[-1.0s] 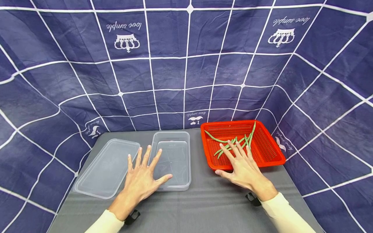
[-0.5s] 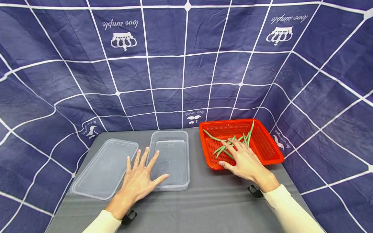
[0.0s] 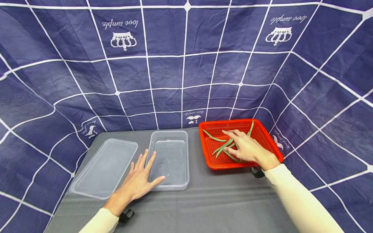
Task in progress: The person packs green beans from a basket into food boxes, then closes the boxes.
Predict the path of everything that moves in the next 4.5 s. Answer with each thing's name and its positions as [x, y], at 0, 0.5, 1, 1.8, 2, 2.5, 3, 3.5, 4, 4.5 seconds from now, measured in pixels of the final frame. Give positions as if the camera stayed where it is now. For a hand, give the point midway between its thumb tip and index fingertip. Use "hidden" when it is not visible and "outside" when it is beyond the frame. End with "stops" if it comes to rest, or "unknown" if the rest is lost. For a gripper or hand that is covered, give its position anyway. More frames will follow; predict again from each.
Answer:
green bean: [214, 138] [214, 138] [214, 138] [211, 138] [212, 138] [213, 131] [207, 126] [190, 127] [173, 131] [167, 136]
right hand: [222, 141] [217, 135] [213, 137] [212, 140] [213, 139] [214, 133] [207, 127] [189, 129] [172, 132] [164, 136]

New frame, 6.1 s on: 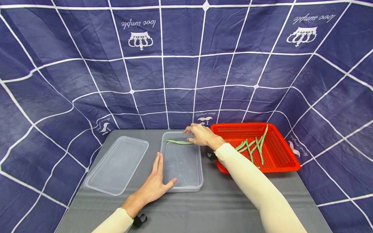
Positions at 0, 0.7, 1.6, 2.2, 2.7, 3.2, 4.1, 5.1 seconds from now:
green bean: [263, 137] [263, 137] [263, 137] [263, 137] [263, 137] [259, 133] [241, 134] [209, 139]
right hand: [183, 138] [205, 135] [252, 136] [260, 139] [259, 139] [257, 135] [240, 136] [205, 140]

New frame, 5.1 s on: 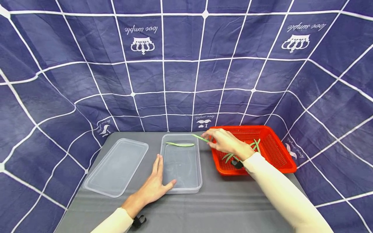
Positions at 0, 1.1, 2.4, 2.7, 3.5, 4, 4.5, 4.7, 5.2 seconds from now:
green bean: [207, 140] [182, 145] [181, 150] stops
right hand: [204, 142] [178, 144] [175, 144] [178, 143] [191, 141] [208, 140] [225, 144] [228, 149] [235, 161]

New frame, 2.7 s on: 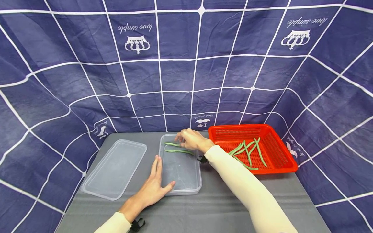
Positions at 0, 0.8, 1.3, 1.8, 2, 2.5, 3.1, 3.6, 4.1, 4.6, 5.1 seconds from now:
green bean: [245, 166] [245, 166] [245, 166] [245, 166] [245, 166] [245, 166] [243, 165] [245, 164] [244, 157] [236, 152] [226, 148]
right hand: [176, 144] [189, 141] [207, 140] [224, 144] [228, 150] [234, 161] [239, 165] [241, 163] [242, 157] [234, 151] [222, 146]

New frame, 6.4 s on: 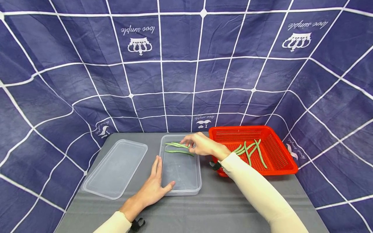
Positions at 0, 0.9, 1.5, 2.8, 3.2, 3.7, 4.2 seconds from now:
green bean: [188, 148] [178, 150] [180, 155] stops
right hand: [183, 148] [174, 151] [177, 150] [199, 145] [213, 144] [230, 146] [241, 149]

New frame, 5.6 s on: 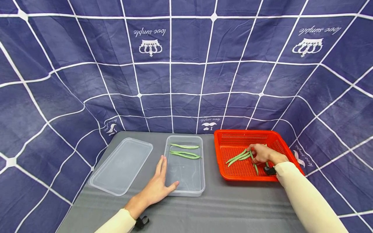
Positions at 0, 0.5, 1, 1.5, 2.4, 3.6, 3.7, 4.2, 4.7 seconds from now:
green bean: [254, 161] [253, 157] [248, 154] [242, 154] [222, 157] [180, 155] [180, 155] [178, 158] [177, 160]
right hand: [252, 160] [251, 156] [247, 152] [238, 150] [214, 150] [178, 152] [177, 153] stops

